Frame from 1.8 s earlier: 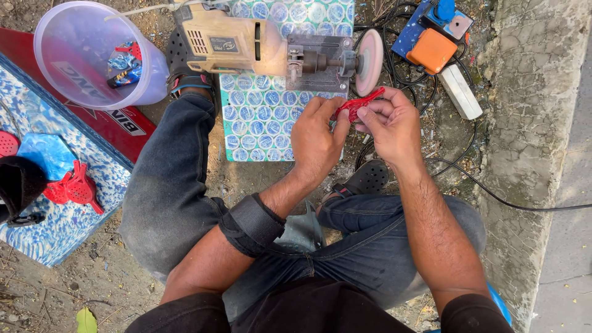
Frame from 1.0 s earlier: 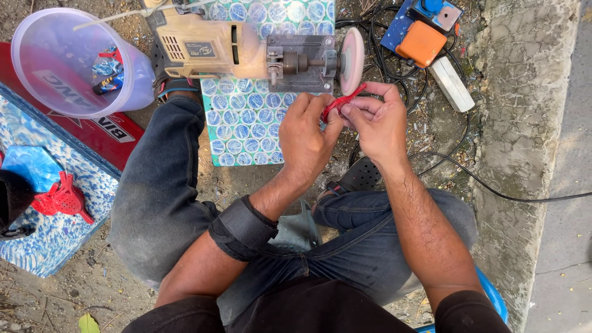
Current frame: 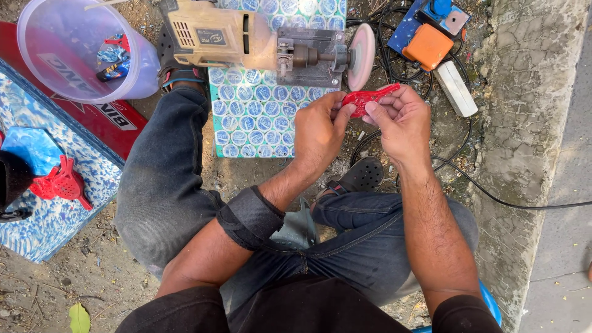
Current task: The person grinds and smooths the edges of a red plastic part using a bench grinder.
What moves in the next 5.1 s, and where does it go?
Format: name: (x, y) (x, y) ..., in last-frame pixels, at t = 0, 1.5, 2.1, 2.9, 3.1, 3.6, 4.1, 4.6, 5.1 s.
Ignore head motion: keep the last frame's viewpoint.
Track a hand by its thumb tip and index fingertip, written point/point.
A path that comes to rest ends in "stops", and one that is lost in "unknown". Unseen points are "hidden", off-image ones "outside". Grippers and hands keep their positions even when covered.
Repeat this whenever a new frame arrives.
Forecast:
red perforated plastic part: (365, 98) (383, 106) (382, 97) (378, 97) (376, 95) (381, 96) stops
left hand: (350, 105)/(342, 94) (365, 110)/(364, 100) (375, 112)/(374, 91) (372, 109)/(376, 94) (371, 108)/(377, 95) (372, 114)/(371, 90) (373, 114)/(370, 89) (373, 113)/(375, 94) (372, 114)/(371, 92)
right hand: (369, 104)/(377, 93) (385, 114)/(397, 98) (378, 101)/(389, 98) (374, 97)/(379, 91) (371, 96)/(375, 88) (376, 96)/(385, 93) (382, 97)/(395, 90) (374, 96)/(379, 89) (377, 96)/(386, 92)

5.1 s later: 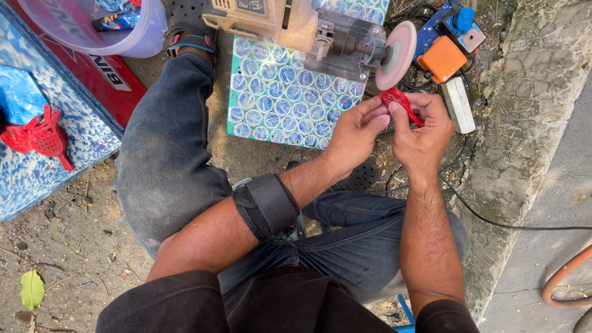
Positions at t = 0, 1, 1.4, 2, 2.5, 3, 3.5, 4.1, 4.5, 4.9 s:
right hand: (396, 102)/(406, 100) (398, 103)/(414, 99) (400, 102)/(417, 99) (393, 102)/(409, 99) (396, 102)/(415, 98) (392, 99)/(403, 95) (392, 100)/(407, 95) (392, 100)/(401, 92) (387, 101)/(395, 91) (385, 98)/(396, 90)

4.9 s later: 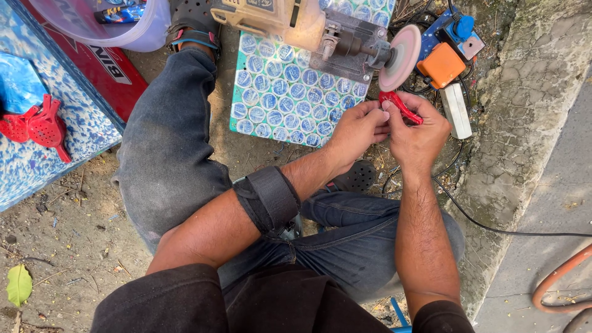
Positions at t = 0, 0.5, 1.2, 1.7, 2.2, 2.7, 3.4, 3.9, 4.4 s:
right hand: (388, 101)/(398, 93) (392, 104)/(402, 100) (397, 106)/(411, 104) (398, 105)/(413, 99) (396, 101)/(407, 92) (398, 102)/(411, 94) (391, 100)/(399, 97) (397, 103)/(411, 98) (391, 101)/(402, 100)

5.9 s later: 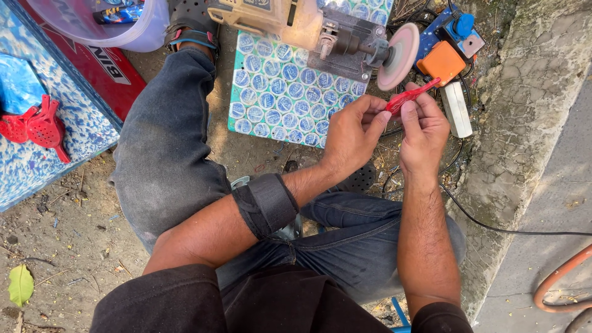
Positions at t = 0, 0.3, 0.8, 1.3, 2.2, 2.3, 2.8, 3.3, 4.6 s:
red perforated plastic part: (406, 98) (396, 99) (380, 106) (375, 113) (389, 95) (394, 92) (386, 98) (385, 109) (393, 91)
left hand: (389, 113)/(384, 108) (380, 110)/(376, 107) (371, 120)/(367, 115) (371, 132)/(359, 127) (380, 112)/(370, 104) (385, 108)/(374, 102) (374, 119)/(365, 113) (373, 138)/(370, 128) (381, 112)/(373, 106)
right hand: (407, 102)/(409, 86) (397, 102)/(396, 91) (385, 107)/(385, 92) (378, 121)/(375, 108) (388, 102)/(389, 91) (393, 99)/(394, 88) (383, 107)/(382, 94) (382, 118)/(414, 90) (388, 100)/(406, 74)

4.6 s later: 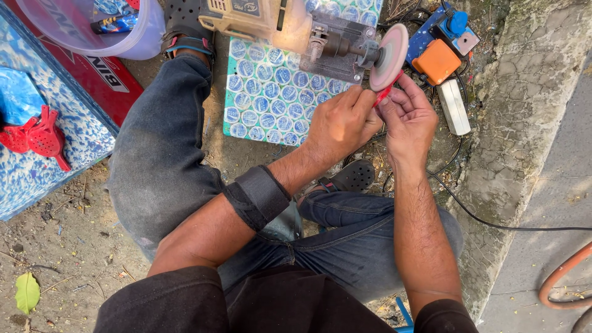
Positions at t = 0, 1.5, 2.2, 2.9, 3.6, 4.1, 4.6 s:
red perforated plastic part: (386, 91) (373, 113) (400, 100) (395, 88) (385, 100) (393, 96) (383, 102)
left hand: (374, 112)/(365, 107) (363, 151)/(365, 143) (364, 109)/(369, 98) (369, 105)/(363, 103) (361, 123)/(359, 116) (366, 119)/(366, 112) (358, 126)/(356, 122)
right hand: (381, 99)/(399, 73) (373, 125)/(368, 119) (404, 108)/(407, 86) (392, 93)/(405, 74) (389, 105)/(396, 84) (394, 103)/(407, 82) (386, 111)/(393, 88)

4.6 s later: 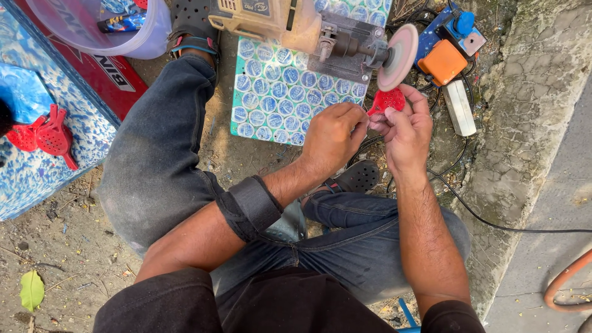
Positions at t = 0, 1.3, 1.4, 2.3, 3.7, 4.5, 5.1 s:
left hand: (363, 124)/(361, 121) (382, 131)/(384, 101) (382, 131)/(384, 98) (372, 124)/(374, 100) (379, 122)/(377, 102) (383, 124)/(378, 97) (383, 126)/(379, 96)
right hand: (391, 110)/(398, 87) (394, 106)/(406, 99) (392, 106)/(403, 99) (383, 104)/(386, 99) (384, 105)/(387, 94) (384, 102)/(392, 92) (387, 102)/(393, 91)

